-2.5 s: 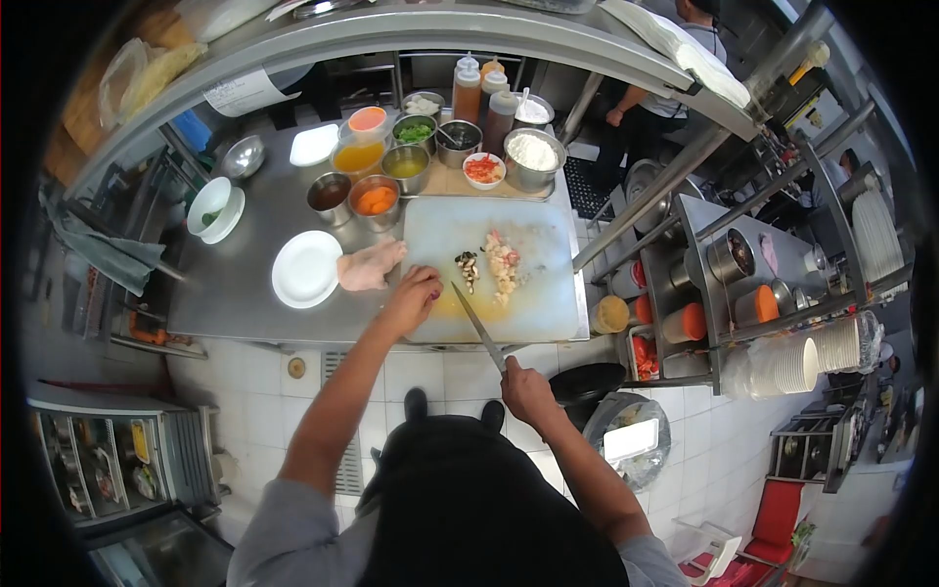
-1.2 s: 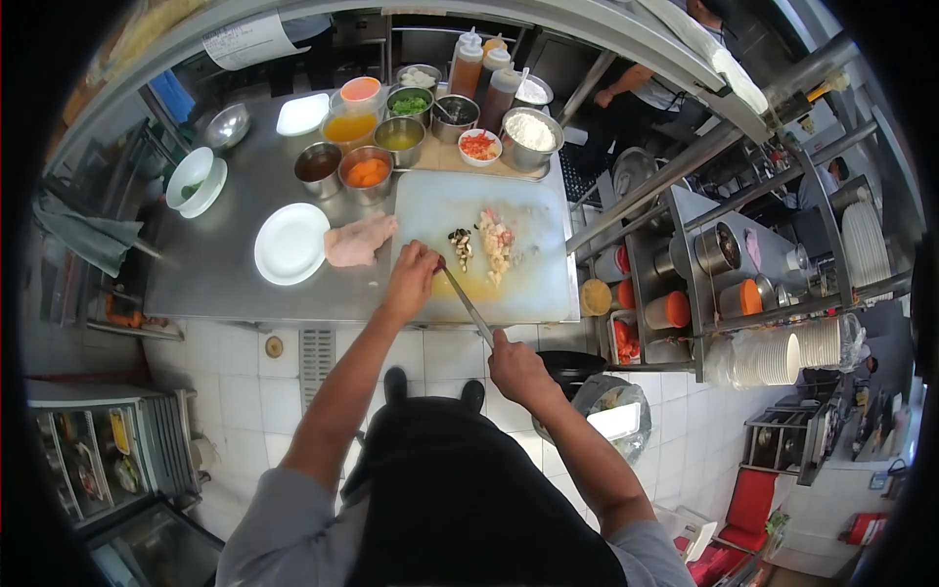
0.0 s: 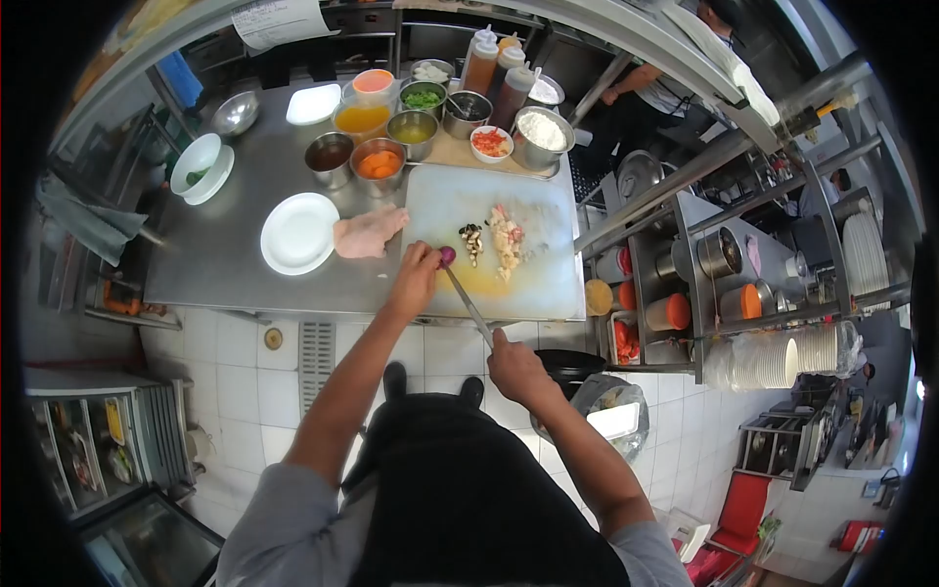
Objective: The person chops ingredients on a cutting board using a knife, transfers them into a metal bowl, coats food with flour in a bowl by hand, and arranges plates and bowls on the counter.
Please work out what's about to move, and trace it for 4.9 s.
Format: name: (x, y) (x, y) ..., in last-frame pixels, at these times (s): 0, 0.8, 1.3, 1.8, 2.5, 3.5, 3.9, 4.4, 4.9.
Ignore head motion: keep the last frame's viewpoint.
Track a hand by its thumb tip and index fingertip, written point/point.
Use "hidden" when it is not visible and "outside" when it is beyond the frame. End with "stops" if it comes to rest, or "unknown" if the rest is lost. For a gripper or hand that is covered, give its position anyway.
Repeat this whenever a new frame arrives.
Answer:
kitchen knife with orange handle: (475, 316) (471, 318) (487, 318) (469, 298) (463, 293) (459, 290) (472, 279) (460, 281) (470, 280)
left hand: (434, 266)/(440, 260) (432, 266)/(437, 261) (441, 268)/(453, 246) (446, 271)/(449, 251) (442, 271)/(447, 251) (439, 273)/(441, 254) (442, 269)/(448, 255) (437, 261)/(444, 252) (434, 257)/(440, 246)
right hand: (497, 355)/(501, 345) (487, 358)/(493, 348) (498, 363)/(507, 352) (477, 337)/(486, 327) (472, 336)/(480, 322) (468, 333)/(478, 319) (479, 317)/(488, 309) (469, 317)/(478, 310) (474, 320)/(484, 316)

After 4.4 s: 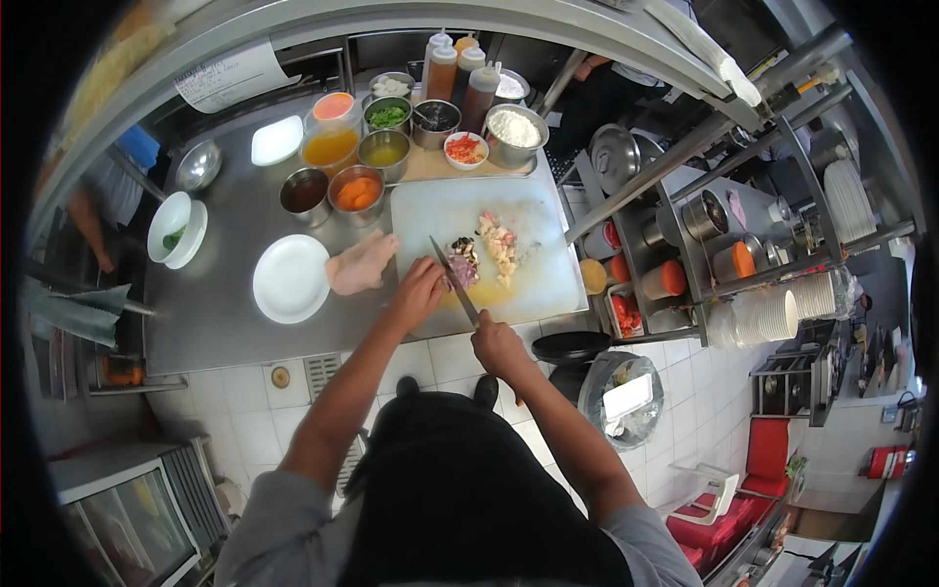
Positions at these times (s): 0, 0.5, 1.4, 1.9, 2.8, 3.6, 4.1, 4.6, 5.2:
kitchen knife with orange handle: (464, 298) (473, 297) (460, 293) (519, 311) (572, 292) hidden hidden hidden hidden
left hand: (438, 283)/(443, 273) (434, 279)/(438, 267) (435, 277)/(440, 267) (503, 322)/(513, 291) (493, 293)/(483, 260) (163, 440)/(157, 426) (94, 398)/(90, 395) (48, 414)/(52, 416) (52, 384)/(48, 381)
right hand: (479, 333)/(486, 323) (485, 335)/(493, 328) (469, 328)/(479, 318) (537, 324)/(542, 304) (581, 320)/(580, 316) (293, 377)/(283, 360) (106, 343)/(104, 313) (85, 282)/(92, 271) (116, 269)/(130, 254)

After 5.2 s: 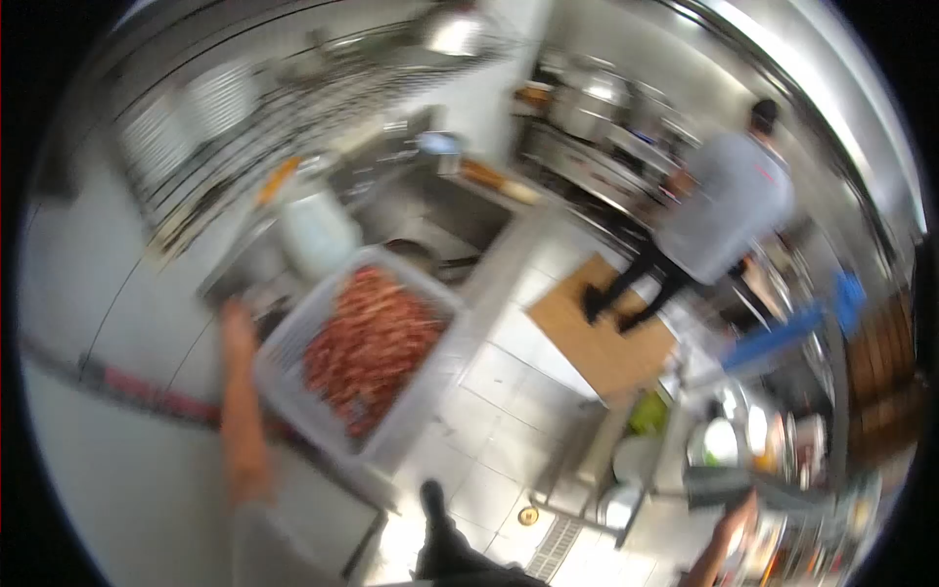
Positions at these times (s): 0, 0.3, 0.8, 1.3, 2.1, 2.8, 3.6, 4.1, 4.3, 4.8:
purple shallot: (764, 549) (764, 549) (764, 549) (764, 549) (764, 549) (764, 549) outside hidden hidden hidden
pile of chopped pale pink meat: (772, 541) (772, 541) (772, 541) (772, 541) (779, 539) (753, 581) hidden hidden hidden hidden
steel mixing bowl: (264, 305) (233, 284) (631, 573) outside outside (731, 585) stops
left hand: (245, 312)/(238, 295) (208, 302)/(197, 294) (631, 569)/(636, 553) outside outside (731, 583)/(728, 580) (724, 585)/(723, 581) stops
right hand: (744, 496)/(746, 488) (739, 499)/(738, 492) outside (754, 586)/(765, 583) (782, 548)/(789, 540) (761, 583)/(764, 576) (755, 583)/(759, 577) (748, 585)/(751, 582) (766, 553)/(769, 550) (745, 559)/(746, 557)

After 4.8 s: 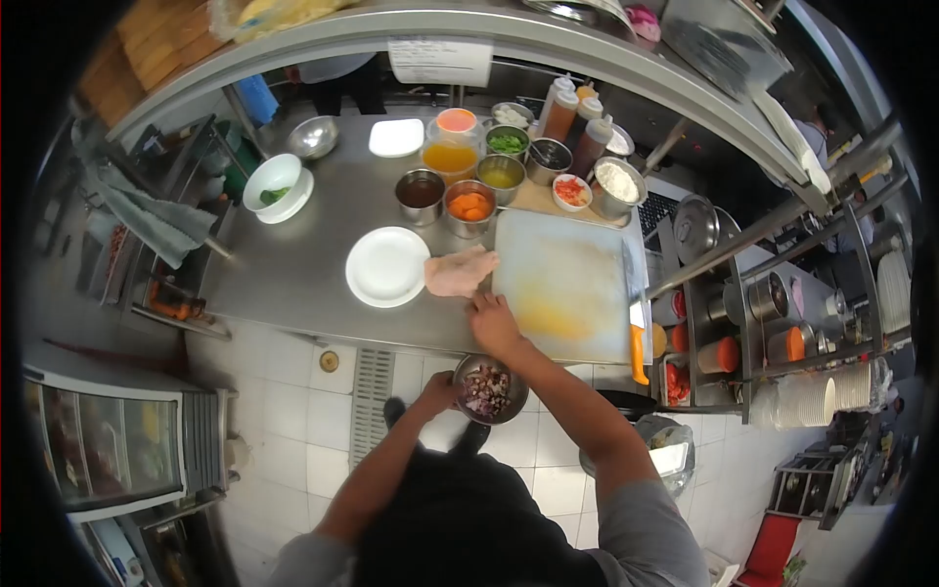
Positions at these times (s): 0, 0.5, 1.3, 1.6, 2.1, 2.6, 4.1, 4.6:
steel mixing bowl: (489, 387) (409, 399) (338, 187) (342, 172) stops
small shiny steel bowl: (311, 138) (311, 138) (311, 138) (311, 138) (320, 137) hidden (95, 275) (95, 275)
white plastic basket of shallots: (109, 252) (109, 252) (109, 252) (109, 252) hidden hidden (128, 264) (120, 290)
left hand: (467, 387)/(468, 381) (382, 396)/(384, 390) (321, 197)/(327, 198) (328, 207)/(332, 208) (297, 132)/(291, 132) (274, 143)/(279, 143) (104, 298)/(111, 300) (105, 335)/(108, 333)
right hand: (478, 322)/(474, 315) (448, 401)/(447, 393) (367, 401)/(376, 393) (405, 479)/(416, 477) (407, 427)/(421, 422) (315, 371)/(325, 366) (176, 343)/(181, 336) (172, 327)/(181, 321)

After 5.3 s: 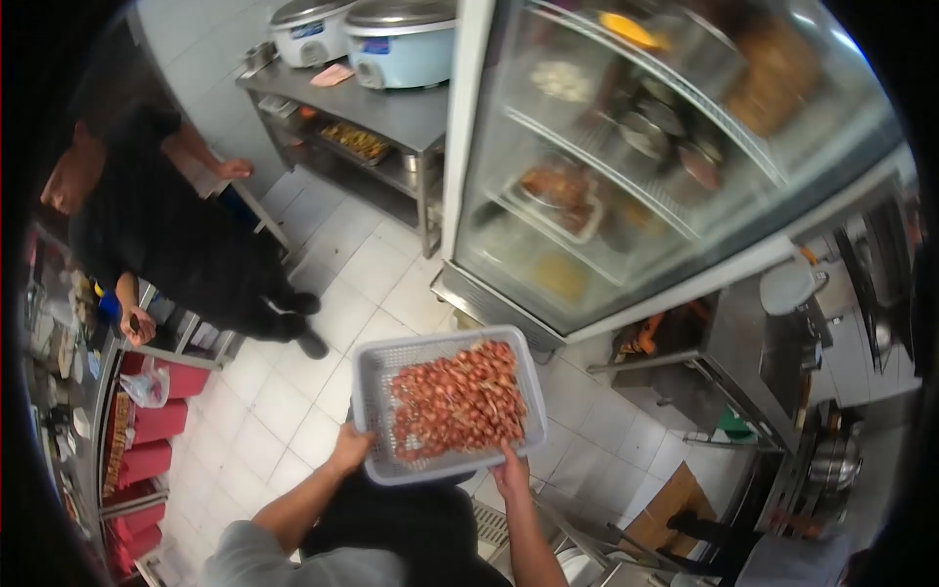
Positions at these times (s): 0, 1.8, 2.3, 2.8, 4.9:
left hand: (374, 435)/(379, 426) (348, 422)/(346, 421) outside outside unknown
right hand: (505, 441)/(509, 432) (310, 571)/(303, 573) (272, 573)/(270, 571) (239, 529)/(241, 520) outside

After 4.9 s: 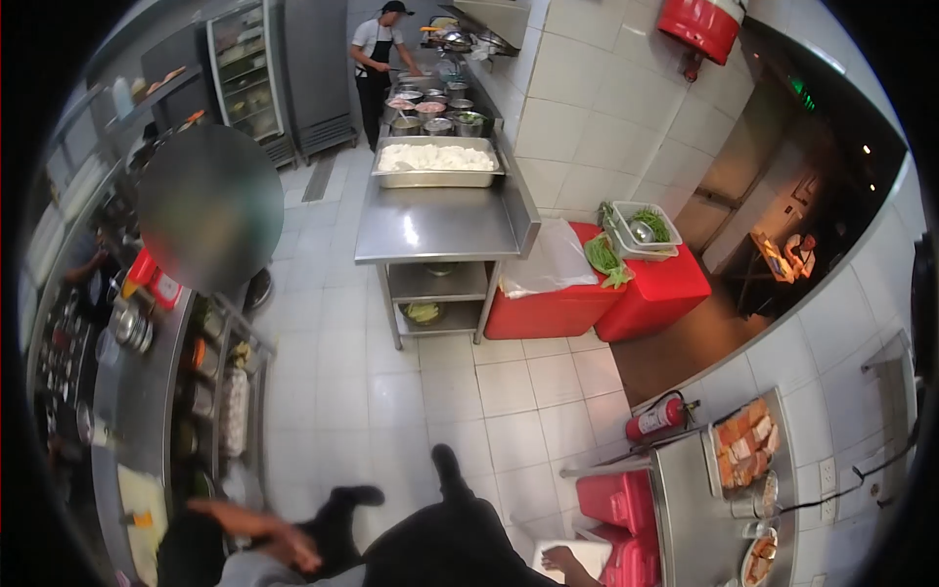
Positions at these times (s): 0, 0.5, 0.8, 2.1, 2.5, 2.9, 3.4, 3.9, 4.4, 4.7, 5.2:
small clear plastic bag of raw food: hidden hidden hidden hidden (457, 88) (417, 73) (315, 133) (245, 167) (213, 169) (206, 164) hidden
left hand: (309, 507)/(303, 520) (293, 400)/(295, 412) (254, 307)/(248, 311) unknown
right hand: (540, 553)/(538, 553) (427, 340)/(428, 343) (393, 261)/(396, 278) unknown

